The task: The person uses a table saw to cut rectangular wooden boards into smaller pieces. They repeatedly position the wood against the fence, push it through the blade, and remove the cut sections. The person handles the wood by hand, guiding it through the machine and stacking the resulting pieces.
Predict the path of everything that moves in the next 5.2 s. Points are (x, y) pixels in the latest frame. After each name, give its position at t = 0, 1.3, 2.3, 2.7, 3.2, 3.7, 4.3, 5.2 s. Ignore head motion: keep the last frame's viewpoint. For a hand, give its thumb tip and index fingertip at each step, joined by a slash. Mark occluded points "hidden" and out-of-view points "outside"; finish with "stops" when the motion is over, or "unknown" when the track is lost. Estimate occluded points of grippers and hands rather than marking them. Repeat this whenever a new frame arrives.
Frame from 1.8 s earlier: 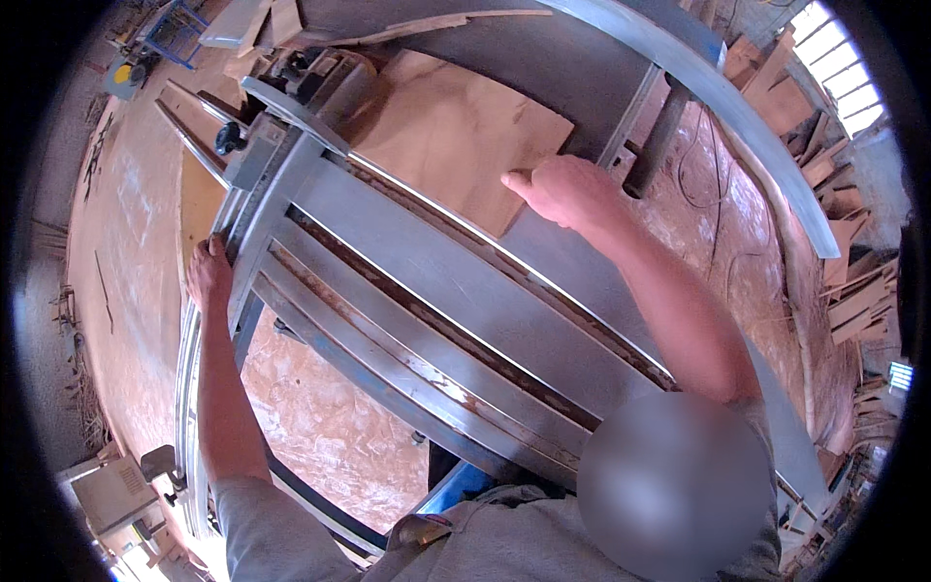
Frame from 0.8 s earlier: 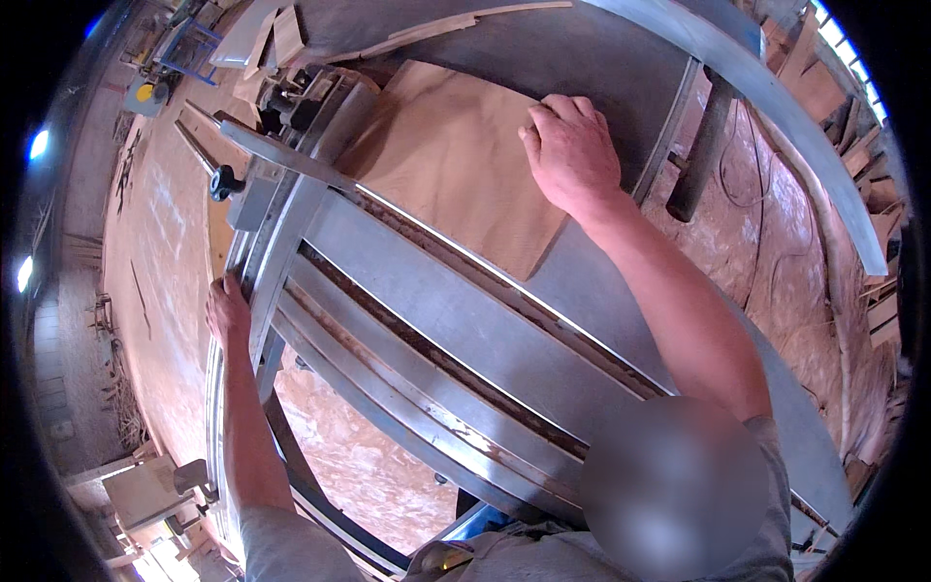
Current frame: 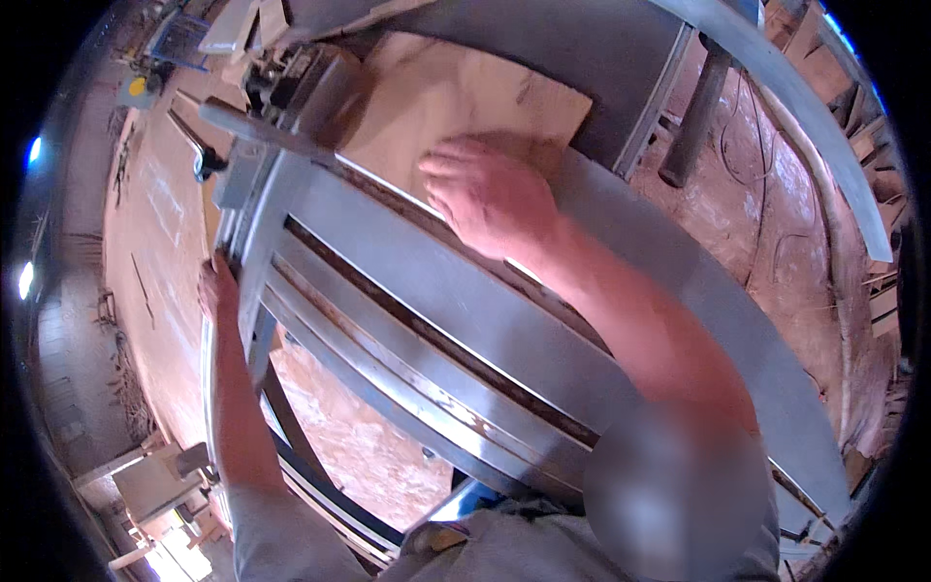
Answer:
wooden board with dark grain streak: (463, 128) (440, 123) (442, 119) (441, 120) (441, 122) (445, 123) (447, 129) (428, 134)
right hand: (434, 195)/(438, 185) (417, 213)/(436, 204) (411, 218)/(430, 208) (414, 215)/(425, 202) (409, 215)/(425, 203) (411, 211)/(420, 195) (410, 210)/(424, 193) (416, 202)/(419, 187)

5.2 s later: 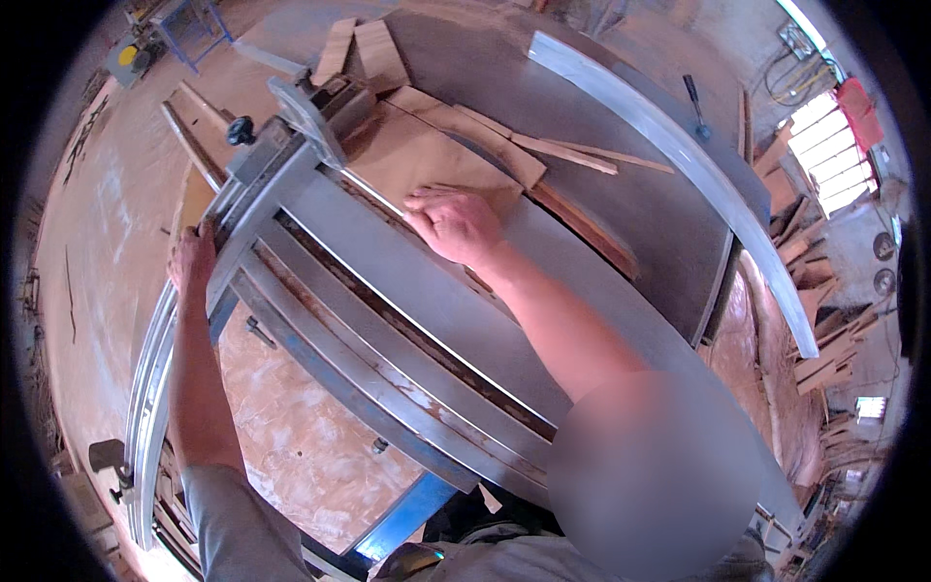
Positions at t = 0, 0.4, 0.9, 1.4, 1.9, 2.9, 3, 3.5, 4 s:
wooden board with dark grain streak: (432, 166) (424, 163) (422, 163) (418, 165) (423, 195) (436, 438) (410, 504) outside outside
metal sliding saw table with crosscut fence: (399, 323) (426, 331) (418, 341) stops
metal flip stop arm: (307, 122) (304, 119) (260, 89) (262, 99) stops
left hand: (207, 219)/(195, 235) (345, 150)/(317, 161) (226, 83)/(244, 93) (321, 173)/(319, 162) (327, 178)/(309, 187) (335, 475)/(310, 456) (328, 543)/(315, 540) outside outside
right hand: (410, 215)/(412, 207) (410, 215)/(414, 205) (411, 223)/(421, 221) (415, 231)/(422, 227) (413, 270)/(423, 263) (565, 432)/(560, 396) (555, 488)/(538, 454) outside outside

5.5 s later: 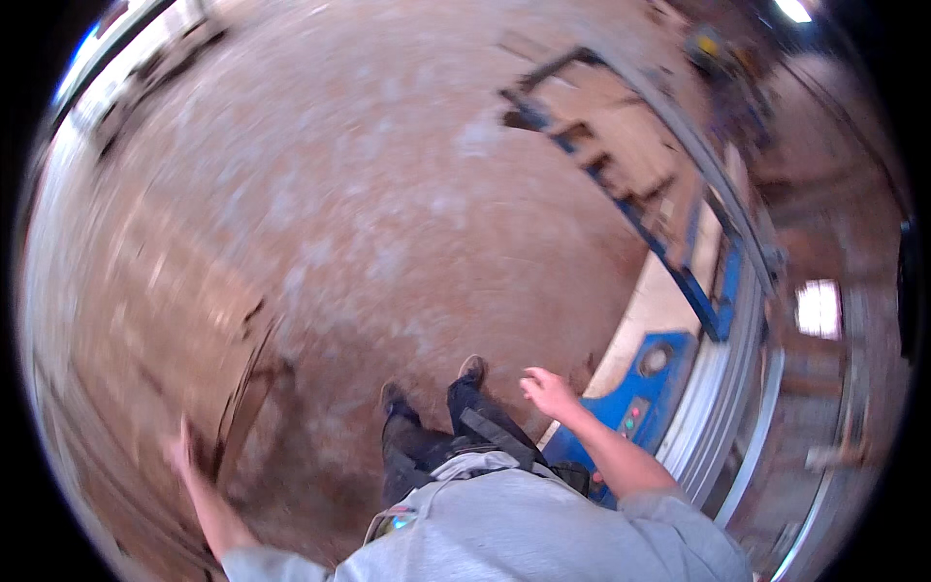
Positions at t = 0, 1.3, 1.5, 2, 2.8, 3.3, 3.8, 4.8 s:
square wooden board with small knots: (634, 148) (639, 152) (637, 153) (665, 160) (742, 229) (759, 272) (764, 282) (769, 307)
metal sliding saw table with crosscut fence: (720, 400) (754, 321) (753, 327) (758, 342) (754, 354) (777, 351) stops
left hand: (189, 417)/(175, 438) (616, 192)/(620, 200) (615, 191)/(619, 197) (641, 197)/(645, 200) (709, 245)/(704, 255) (719, 290)/(715, 300) (724, 310)/(723, 321) (769, 296)/(761, 296)
right hand: (523, 382)/(527, 371) (689, 296)/(694, 293) (685, 295)/(687, 293) (679, 288)/(681, 286) (691, 290)/(690, 288) (762, 302)/(760, 299) (767, 320)/(771, 314) (760, 339)/(750, 332)

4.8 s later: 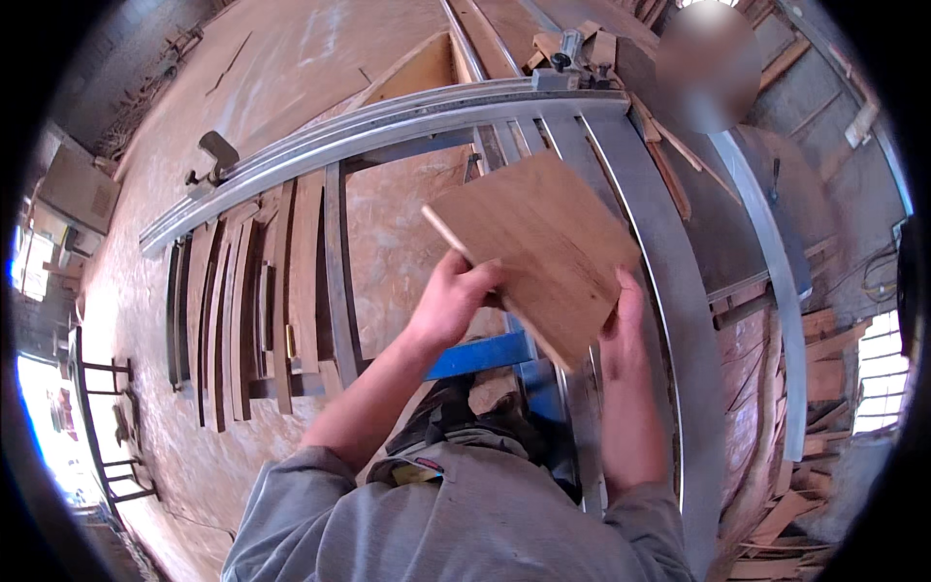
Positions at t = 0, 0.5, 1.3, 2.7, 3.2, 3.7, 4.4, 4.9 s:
square wooden board with small knots: (541, 250) (550, 241) (632, 271) (626, 183) (620, 173) (622, 173) (625, 168) (630, 165)
metal sliding saw table with crosscut fence: (633, 313) (633, 313) (633, 313) (567, 231) (565, 227) (567, 230) stops
left hand: (497, 261)/(501, 255) (527, 227)/(532, 235) (474, 177)/(478, 171) (424, 100)/(410, 99) (425, 99)/(411, 97) unknown
right hand: (616, 264)/(594, 256) (628, 271)/(598, 256) (642, 329)/(636, 318) (654, 231)/(652, 227) (645, 217)/(631, 223) (647, 216)/(632, 221) (628, 200)/(633, 215) (603, 189)/(613, 190)

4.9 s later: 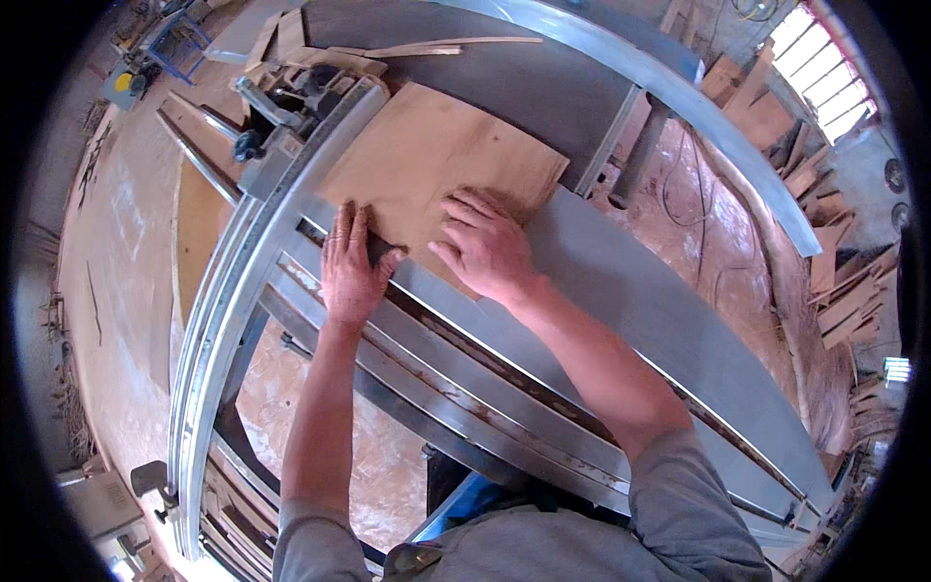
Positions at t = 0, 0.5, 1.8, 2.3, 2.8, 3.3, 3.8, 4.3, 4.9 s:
metal sliding saw table with crosscut fence: (444, 335) (444, 335) (433, 338) (443, 328) (446, 337) (446, 337) (446, 337) (428, 321) (424, 324)
left hand: (402, 253)/(361, 207) (408, 248)/(360, 204) (231, 232)/(218, 243) (234, 230)/(220, 240) (390, 266)/(350, 236) (420, 253)/(364, 221) (370, 255)/(346, 230) (225, 243)/(215, 251) (223, 245)/(213, 255)
right hand: (436, 245)/(448, 228) (436, 239)/(449, 225) (426, 236)/(430, 218) (431, 233)/(433, 213) (430, 238)/(433, 218) (431, 234)/(439, 215) (430, 232)/(439, 219) (424, 230)/(435, 204) (424, 226)/(433, 209)

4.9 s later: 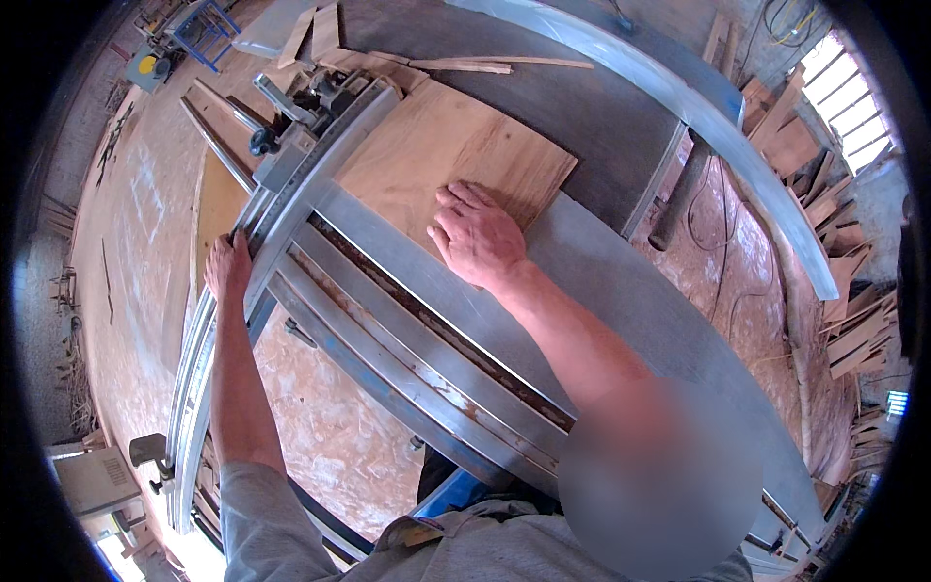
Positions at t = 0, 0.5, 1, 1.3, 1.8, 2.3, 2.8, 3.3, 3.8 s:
square wooden board with small knots: (455, 172) (451, 167) (447, 168) (445, 167) (442, 163) (443, 162) (437, 166) (435, 171) (428, 171)
right hand: (434, 229)/(444, 213) (431, 227)/(441, 212) (429, 224)/(438, 208) (427, 221)/(435, 205) stops

